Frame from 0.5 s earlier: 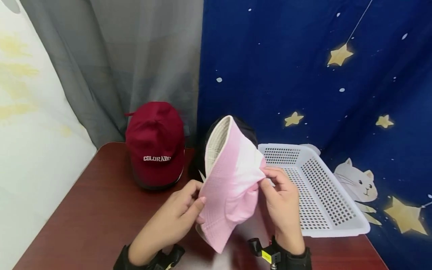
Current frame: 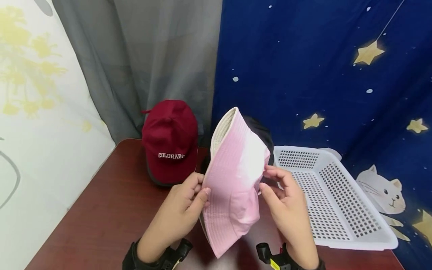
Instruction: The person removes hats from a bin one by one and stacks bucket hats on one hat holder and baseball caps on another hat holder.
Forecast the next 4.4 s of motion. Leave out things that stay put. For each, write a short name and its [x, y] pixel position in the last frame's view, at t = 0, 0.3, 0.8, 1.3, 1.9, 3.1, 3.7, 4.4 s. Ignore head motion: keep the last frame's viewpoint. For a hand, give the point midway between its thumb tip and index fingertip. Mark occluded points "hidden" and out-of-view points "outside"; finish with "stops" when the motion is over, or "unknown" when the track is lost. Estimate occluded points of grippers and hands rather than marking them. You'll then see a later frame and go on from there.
pink bucket hat: [235, 181] [224, 159] [236, 155] [232, 153] [250, 147] [240, 147] [236, 155] [240, 156]
left hand: [214, 190] [208, 182] [233, 196] [236, 202] [236, 195] [183, 168] [170, 162] [175, 171]
right hand: [267, 178] [248, 198] [234, 198] [241, 196] [243, 201] [286, 183] [303, 174] [312, 174]

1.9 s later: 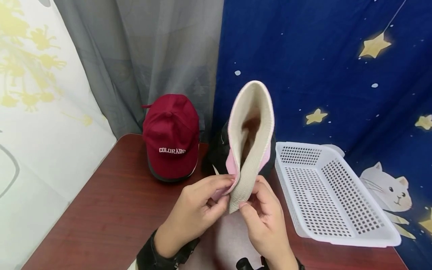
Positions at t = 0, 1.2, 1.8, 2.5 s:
pink bucket hat: [250, 143] [240, 142] [236, 151] [240, 152]
left hand: [235, 191] [182, 163] [169, 157] [174, 166]
right hand: [242, 197] [286, 178] [304, 170] [313, 170]

